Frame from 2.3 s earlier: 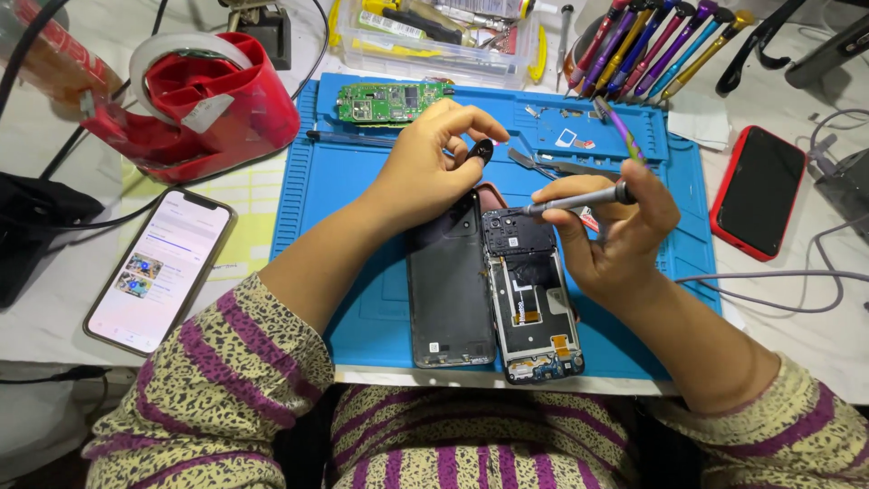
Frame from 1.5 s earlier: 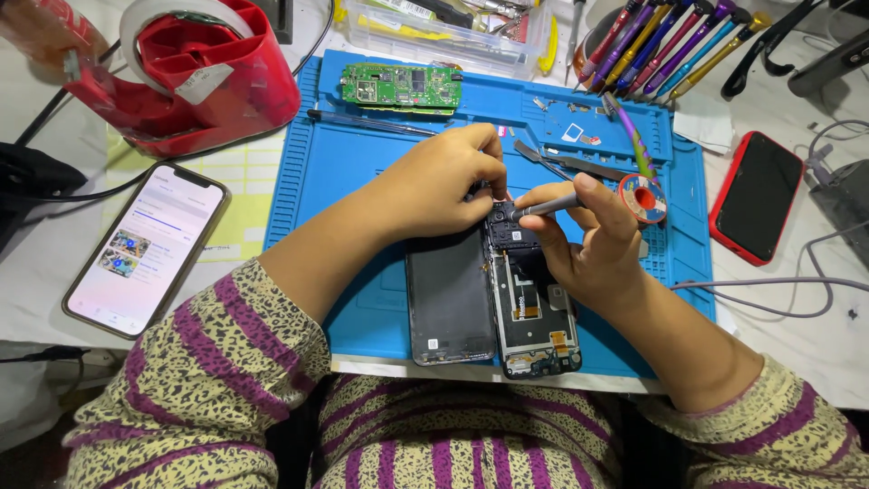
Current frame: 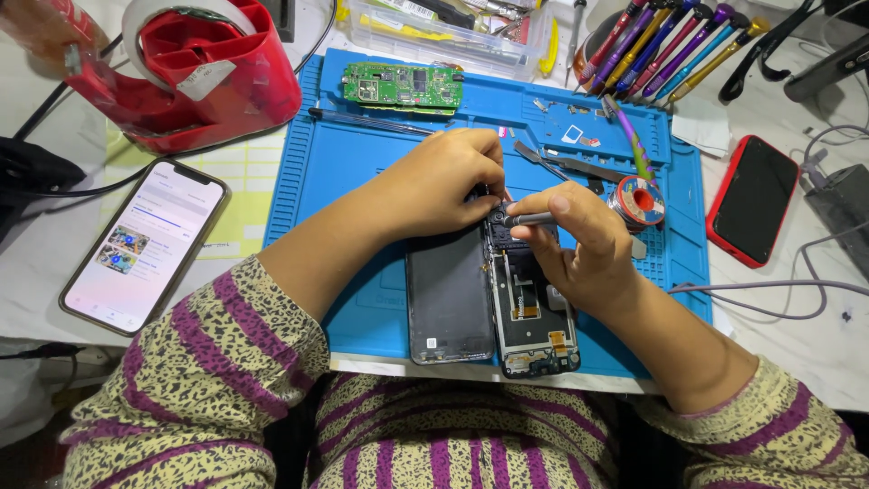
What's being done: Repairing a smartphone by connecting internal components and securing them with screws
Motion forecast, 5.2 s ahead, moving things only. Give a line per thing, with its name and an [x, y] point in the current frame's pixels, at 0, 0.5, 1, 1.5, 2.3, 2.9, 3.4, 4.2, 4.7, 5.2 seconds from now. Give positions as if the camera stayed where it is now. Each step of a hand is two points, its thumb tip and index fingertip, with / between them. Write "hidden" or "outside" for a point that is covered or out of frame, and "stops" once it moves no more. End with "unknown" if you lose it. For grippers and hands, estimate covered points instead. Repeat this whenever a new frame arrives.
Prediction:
silver precision screwdriver: [534, 219] [542, 203] [534, 217] [532, 225] [520, 218] [523, 218] [514, 225] [523, 236] [524, 241] [516, 238]
pink phone case: hidden hidden hidden hidden hidden [484, 286] [486, 288] [503, 204] stops
right hand: [515, 224]/[546, 191] [525, 213]/[556, 163] [519, 228]/[553, 201] [512, 231]/[543, 211] [502, 226]/[526, 199] [510, 226]/[536, 202] [491, 239]/[521, 209] [502, 250]/[526, 228] [495, 262]/[527, 241] [499, 245]/[526, 224]

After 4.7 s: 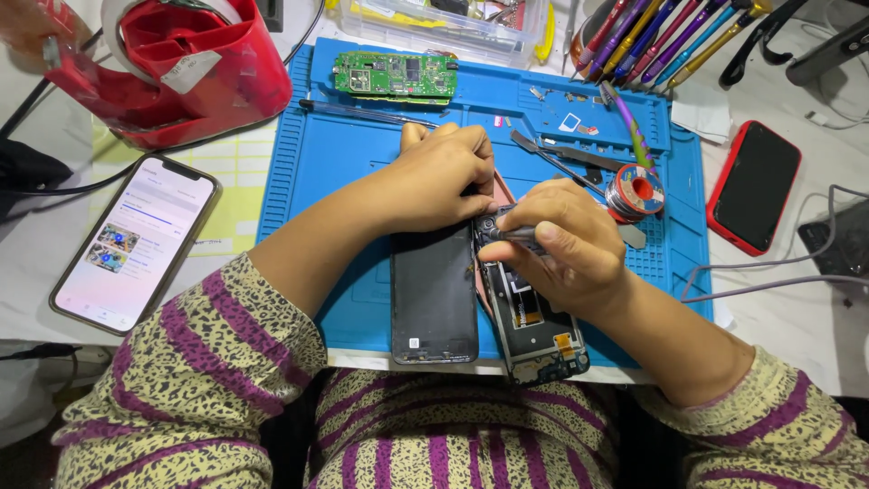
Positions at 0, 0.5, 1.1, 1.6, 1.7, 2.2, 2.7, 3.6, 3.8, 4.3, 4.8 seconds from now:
silver precision screwdriver: [520, 232] [512, 229] [591, 177] [653, 157] [657, 148] [649, 127] [685, 119] [597, 135] [611, 134] [651, 116] [655, 116]
small round black screw holder: hidden hidden [474, 174] [503, 168] [510, 170] [528, 169] [513, 175] [504, 166] [501, 168] [512, 205] [510, 203]
left hand: [488, 211]/[473, 204] [488, 209]/[472, 205] [485, 187]/[488, 187] [503, 153]/[512, 145] [508, 153]/[514, 143] [515, 163]/[528, 150] [515, 176]/[528, 177] [509, 146]/[519, 140] [506, 148]/[515, 143] [534, 182]/[546, 170] [532, 176]/[532, 177]
right hand: [491, 254]/[522, 231] [494, 237]/[521, 213] [560, 194]/[646, 154] [600, 169]/[738, 130] [598, 163]/[736, 110] [600, 144]/[708, 79] [635, 131]/[758, 77] [572, 168]/[607, 95] [575, 165]/[624, 94] [627, 131]/[700, 58] [624, 131]/[705, 61]

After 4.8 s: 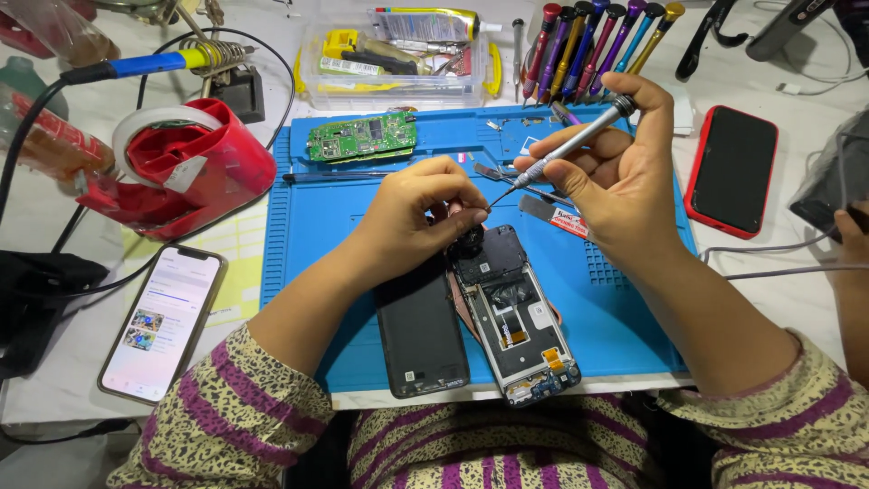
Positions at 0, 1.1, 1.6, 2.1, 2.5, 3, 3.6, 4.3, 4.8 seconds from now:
silver precision screwdriver: [570, 145] [583, 152] [561, 171] [529, 192] [516, 207] [505, 206] [491, 209] [512, 188] [510, 193]
small round black screw holder: [467, 240] [446, 204] [433, 192] [427, 188] [442, 198] hidden hidden hidden hidden
left hand: [483, 213]/[483, 214] [455, 176]/[455, 174] [434, 157]/[442, 162] [436, 162]/[433, 166] [457, 201]/[460, 199] [456, 207]/[463, 200] [462, 209]/[462, 230] [447, 230]/[465, 234] [463, 236]/[461, 235]
right hand: [547, 163]/[600, 91] [552, 170]/[623, 99] [533, 191]/[594, 122] [505, 216]/[555, 152] [501, 233]/[535, 173] [487, 230]/[523, 174] [480, 236]/[506, 187] [497, 205]/[544, 158] [492, 209]/[543, 168]

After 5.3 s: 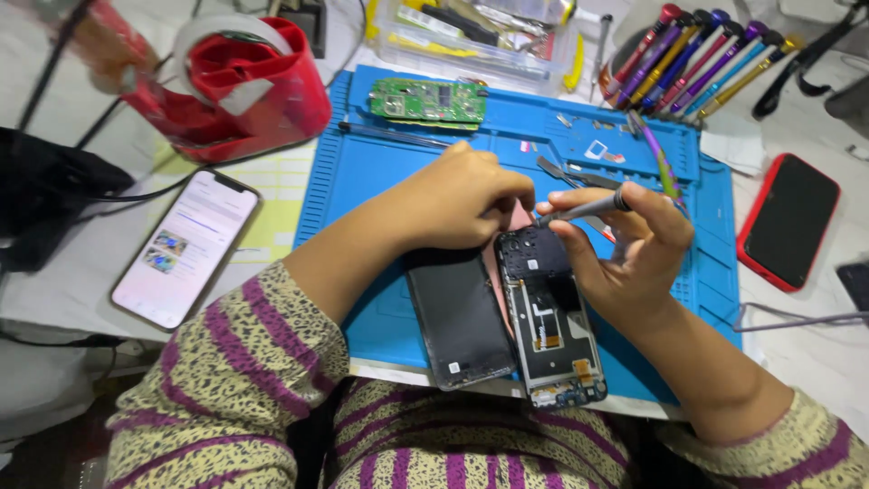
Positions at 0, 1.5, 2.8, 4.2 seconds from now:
silver precision screwdriver: [587, 209] [561, 217] [547, 227] [543, 234]
right hand: [556, 229]/[628, 193] [538, 231]/[593, 185] [541, 236]/[561, 212] [529, 238]/[560, 221]

